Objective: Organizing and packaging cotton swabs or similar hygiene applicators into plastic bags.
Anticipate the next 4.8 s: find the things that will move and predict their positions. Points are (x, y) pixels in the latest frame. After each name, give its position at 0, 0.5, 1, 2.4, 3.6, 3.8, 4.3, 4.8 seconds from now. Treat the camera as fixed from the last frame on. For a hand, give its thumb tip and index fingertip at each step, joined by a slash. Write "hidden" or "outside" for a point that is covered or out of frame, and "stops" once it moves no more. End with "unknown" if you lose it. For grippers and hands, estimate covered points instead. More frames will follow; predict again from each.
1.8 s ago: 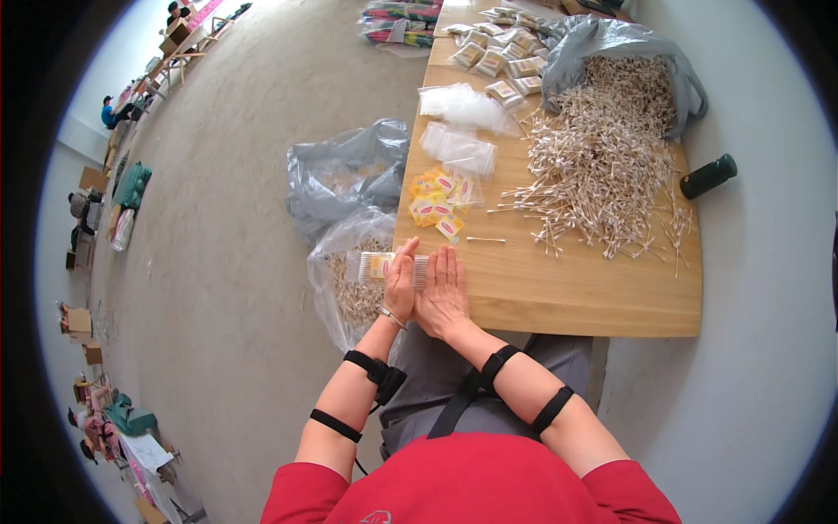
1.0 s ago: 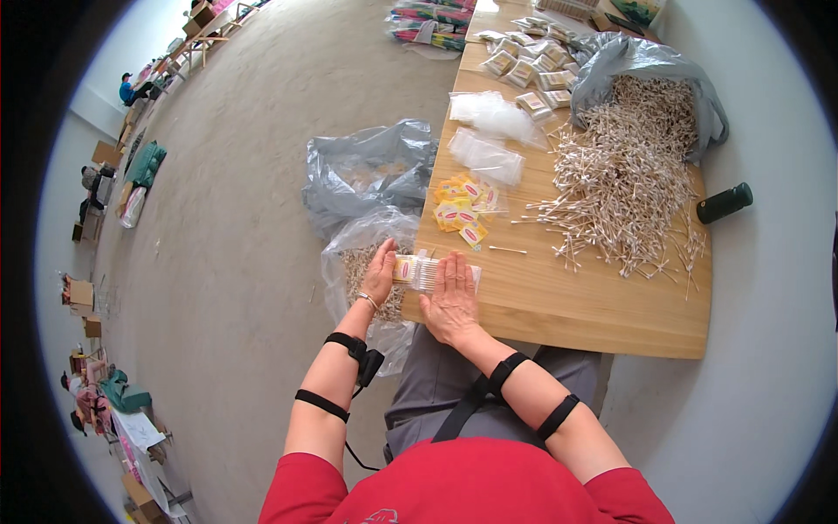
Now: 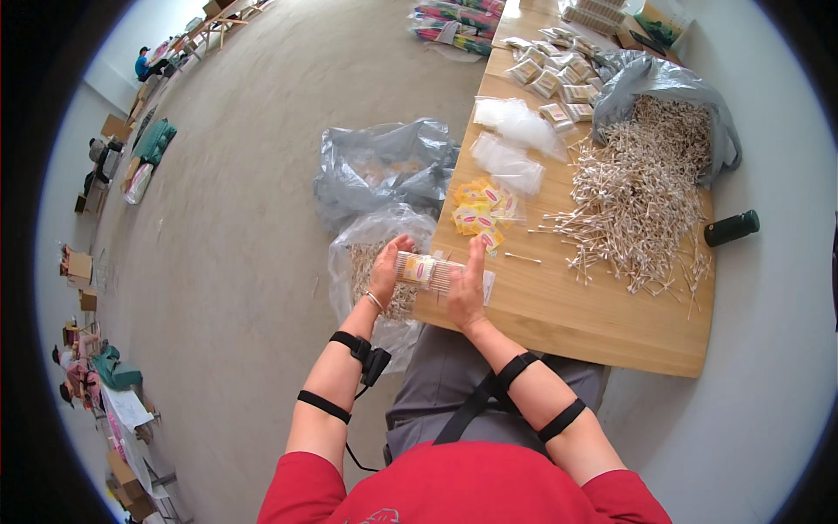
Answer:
clear swab packet with yellow label: (418, 269) (419, 270) (415, 269) (405, 265) (405, 263) (406, 262) (406, 259) (399, 255)
left hand: (394, 242)/(408, 237) (398, 246)/(414, 239) (393, 247)/(399, 239) (413, 268)/(416, 267) (407, 258)/(410, 257) (409, 257)/(414, 257) (421, 253)/(422, 258) (408, 250)/(406, 256)
right hand: (447, 269)/(469, 239) (441, 262)/(451, 235) (423, 260)/(430, 237) (418, 257)/(415, 242) (420, 257)/(418, 239) (422, 259)/(422, 237) (421, 259)/(427, 233) (408, 264)/(420, 231)

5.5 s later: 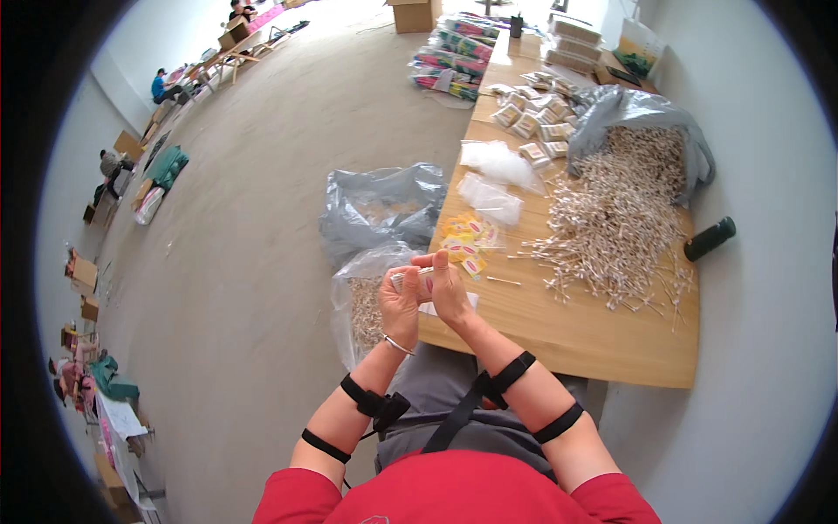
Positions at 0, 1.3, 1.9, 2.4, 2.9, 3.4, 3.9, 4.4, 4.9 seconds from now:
clear swab packet with yellow label: (418, 282) (485, 320) (500, 325) (507, 320) (508, 316) (511, 320) (512, 322) (513, 314) (514, 309)
left hand: (409, 271)/(414, 272) (504, 337)/(507, 333) (512, 337)/(515, 326) (507, 321)/(509, 318) (507, 319)/(508, 316) (495, 324)/(508, 318) (500, 324)/(505, 316) (500, 316)/(508, 313) (501, 312)/(509, 303)
right hand: (442, 249)/(417, 262) (507, 331)/(500, 320) (508, 335)/(507, 314) (515, 322)/(514, 321) (515, 320)/(515, 321) (526, 329)/(520, 316) (522, 329)/(521, 319) (527, 322)/(521, 308) (525, 318)/(520, 305)

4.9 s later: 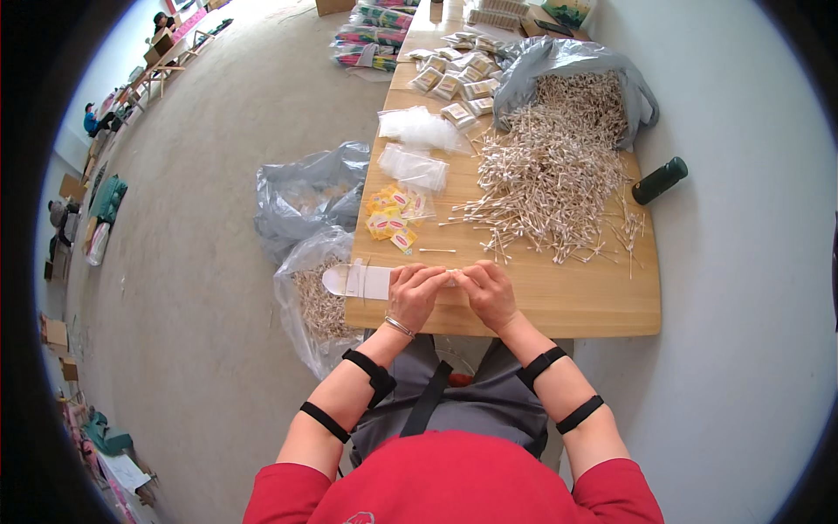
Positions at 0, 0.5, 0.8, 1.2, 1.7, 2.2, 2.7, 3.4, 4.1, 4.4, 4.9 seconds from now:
clear swab packet with yellow label: (452, 278) (446, 275) (440, 277) (442, 282) (443, 290) (439, 291) (438, 292) (475, 138) (477, 87) stops
empty clear plastic bag: hidden hidden hidden hidden hidden hidden hidden hidden (424, 186) (433, 224) (396, 258)
left hand: (438, 283)/(445, 272) (434, 276)/(433, 271) (434, 278)/(432, 274) (433, 283)/(432, 278) (435, 289)/(434, 288) (421, 301)/(429, 291) (427, 293)/(428, 288) (402, 283)/(401, 282) (406, 283)/(403, 281) (408, 279)/(395, 260) (389, 293)/(389, 283)
right hand: (465, 285)/(457, 272) (455, 274)/(455, 270) (445, 277)/(446, 277) (451, 283)/(451, 280) (446, 290)/(448, 288) (458, 296)/(448, 289) (450, 293)/(444, 289) (489, 168)/(485, 166) (435, 202)/(442, 198) (434, 220)/(441, 212) (393, 267)/(404, 248)

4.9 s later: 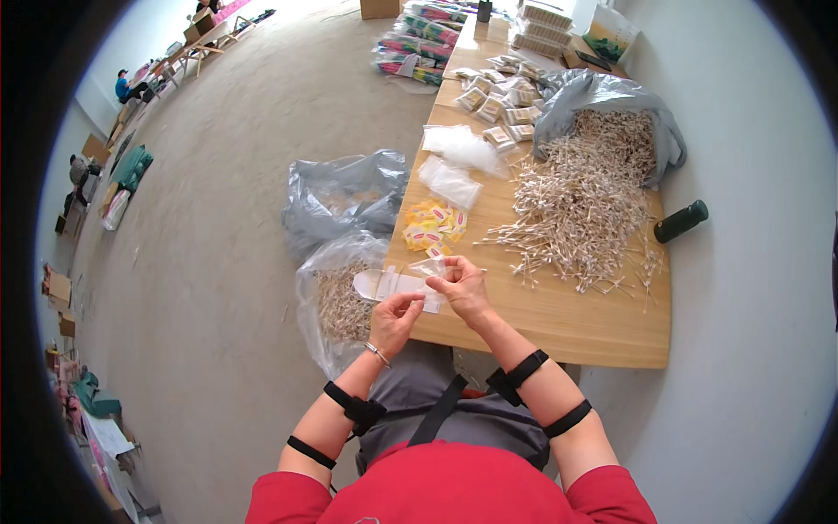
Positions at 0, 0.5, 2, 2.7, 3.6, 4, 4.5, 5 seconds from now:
empty clear plastic bag: (431, 270) (384, 263) (367, 284) (361, 281) (346, 274) (349, 275) (359, 282) (366, 279)
left hand: (421, 303)/(421, 294) (387, 293)/(385, 288) (368, 305)/(355, 300) (360, 297)/(352, 299) (352, 287)/(354, 292) (366, 290)/(363, 293) (378, 299)/(364, 297) (421, 294)/(423, 270)
right hand: (428, 278)/(439, 262) (407, 279)/(404, 286) (380, 301)/(382, 294) (371, 298)/(381, 299) (372, 269)/(371, 269) (375, 269)/(375, 266) (384, 273)/(381, 269) (497, 248)/(496, 232)

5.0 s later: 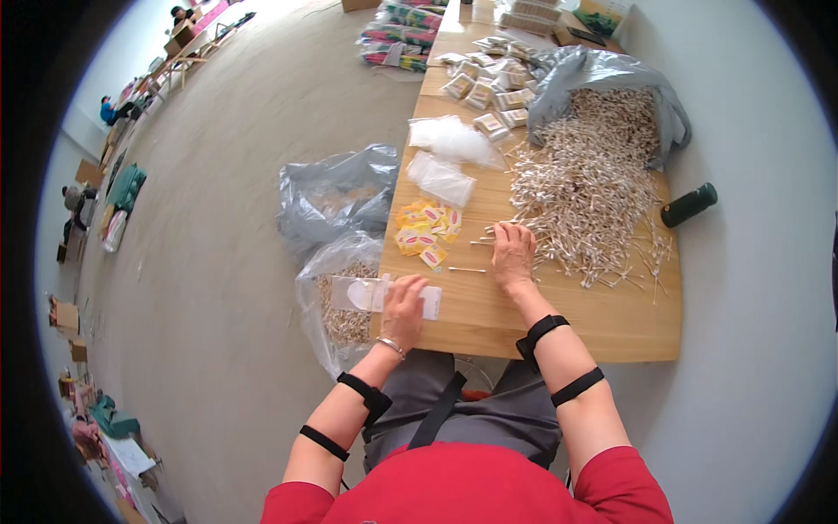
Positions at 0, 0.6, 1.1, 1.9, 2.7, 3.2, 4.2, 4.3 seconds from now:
bunch of cotton swabs: (507, 236) (504, 279) (490, 286) (493, 289) (488, 286) (480, 288) (493, 286) (494, 285)
left hand: (417, 301)/(416, 276) (480, 290)/(481, 283) (487, 293)/(488, 288) (488, 296)/(488, 285) (482, 286)/(482, 282) (469, 302)/(472, 289) (477, 285)/(479, 279) (476, 284)/(477, 279)
right hand: (493, 245)/(491, 229) (510, 290)/(518, 269) (547, 272)/(551, 265) (505, 273)/(510, 260) (523, 267)/(523, 265) (495, 270)/(492, 269) (501, 300)/(507, 288) (508, 296)/(509, 291)

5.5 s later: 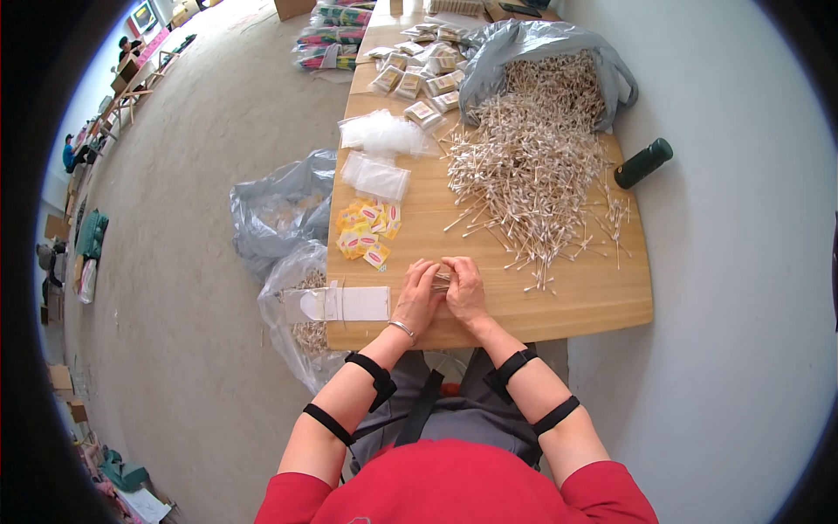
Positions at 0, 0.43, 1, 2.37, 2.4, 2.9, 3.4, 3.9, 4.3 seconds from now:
bunch of cotton swabs: (443, 279) (451, 280) (445, 276) (430, 288) (429, 288) (432, 291) (431, 286) stops
left hand: (441, 295)/(437, 266) (444, 266)/(441, 245) (437, 247)/(437, 245) (415, 296)/(412, 265) (414, 297)/(412, 265) (411, 294)/(410, 268) (404, 290)/(400, 266) stops
right hand: (455, 272)/(446, 259) (474, 237)/(472, 234) (460, 262)/(453, 258) (428, 313)/(440, 269) (427, 319)/(440, 274) (429, 327)/(437, 282) (436, 306)/(450, 258) (430, 288)/(434, 284) (434, 279)/(436, 275)

